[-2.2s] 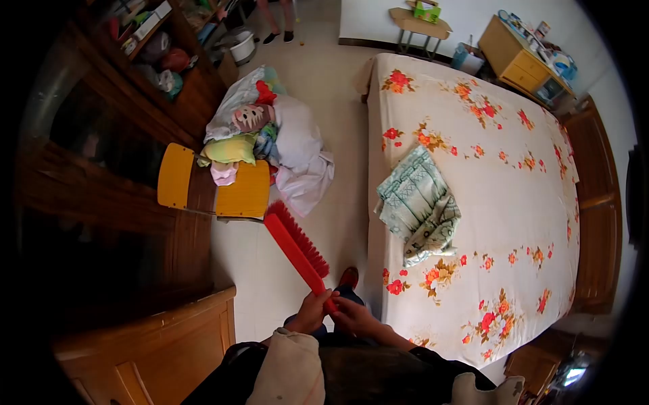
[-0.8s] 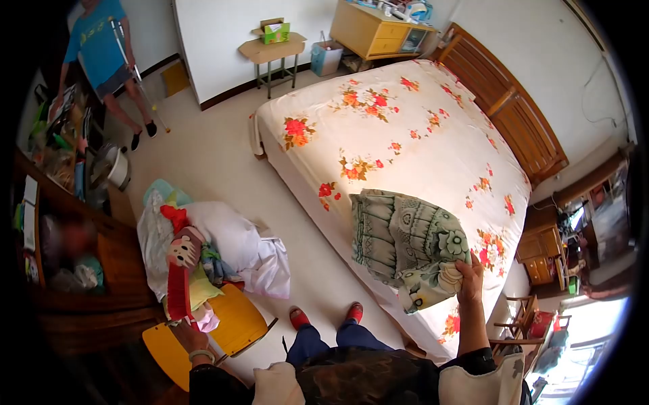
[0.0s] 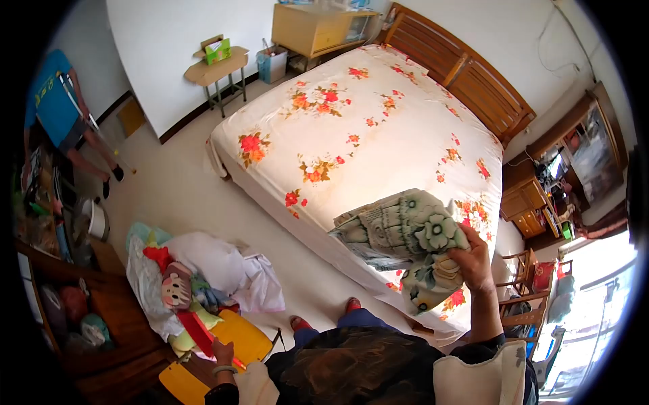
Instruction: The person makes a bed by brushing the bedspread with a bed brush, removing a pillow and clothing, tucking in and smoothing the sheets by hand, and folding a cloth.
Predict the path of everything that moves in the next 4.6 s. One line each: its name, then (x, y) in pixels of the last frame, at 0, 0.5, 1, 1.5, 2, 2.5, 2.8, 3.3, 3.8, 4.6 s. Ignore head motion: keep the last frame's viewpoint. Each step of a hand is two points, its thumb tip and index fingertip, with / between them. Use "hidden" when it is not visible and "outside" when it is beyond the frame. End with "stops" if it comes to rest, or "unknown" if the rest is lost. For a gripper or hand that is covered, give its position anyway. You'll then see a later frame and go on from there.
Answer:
red bed brush: (206, 338) (194, 332) (194, 332) (194, 332) (194, 332) hidden hidden hidden hidden hidden
green and white patterned cloth: (408, 241) (405, 258) (437, 223) (392, 176) (339, 161) (304, 133) (304, 136) (271, 148) (198, 127) (213, 97)
left hand: (232, 342)/(218, 336) (324, 278)/(323, 268) (352, 249)/(348, 248) (309, 199)/(308, 197) (272, 154)/(275, 149) (246, 116)/(251, 109) (250, 106)/(257, 102) (229, 102)/(232, 100) (164, 87)/(166, 87) (193, 53)/(195, 53)
right hand: (452, 251)/(453, 226) (492, 260)/(487, 226) (488, 218)/(487, 198) (450, 167)/(451, 152) (403, 166)/(401, 159) (365, 143)/(366, 141) (365, 153)/(370, 151) (330, 168)/(331, 166) (239, 144)/(244, 145) (236, 122)/(243, 127)

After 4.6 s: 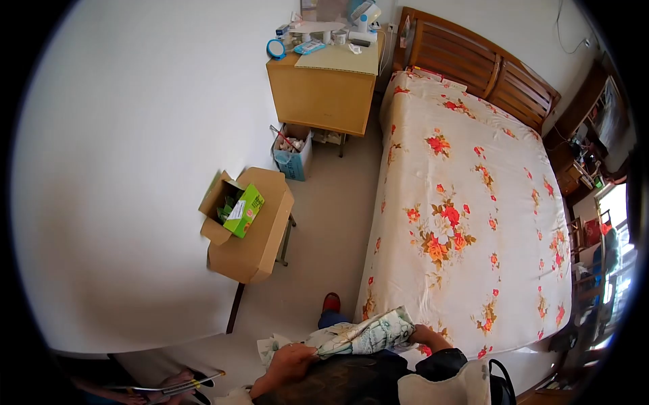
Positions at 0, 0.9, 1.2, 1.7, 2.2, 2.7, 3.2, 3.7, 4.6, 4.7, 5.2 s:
green and white patterned cloth: (355, 337) (454, 196) (476, 180) (459, 191) stops
cream floral bedsheet: (472, 208) (472, 208) (472, 208) (472, 208) (444, 142) (442, 134) (442, 134) (442, 134) (445, 158) (446, 157) (443, 139)
left hand: (315, 356)/(314, 350) (396, 133)/(395, 132) (438, 121)/(437, 123) (406, 99)/(395, 96) (409, 97)/(402, 97) (409, 91)/(399, 85) (392, 79)/(382, 81) (398, 79)/(395, 84) (380, 111)/(375, 115) (381, 109)/(379, 115) (402, 88)/(396, 91)
right hand: (406, 340)/(409, 334) (500, 212)/(499, 206) (518, 187)/(516, 185) (468, 173)/(475, 174) (449, 158)/(451, 161) (446, 146)/(454, 148) stops

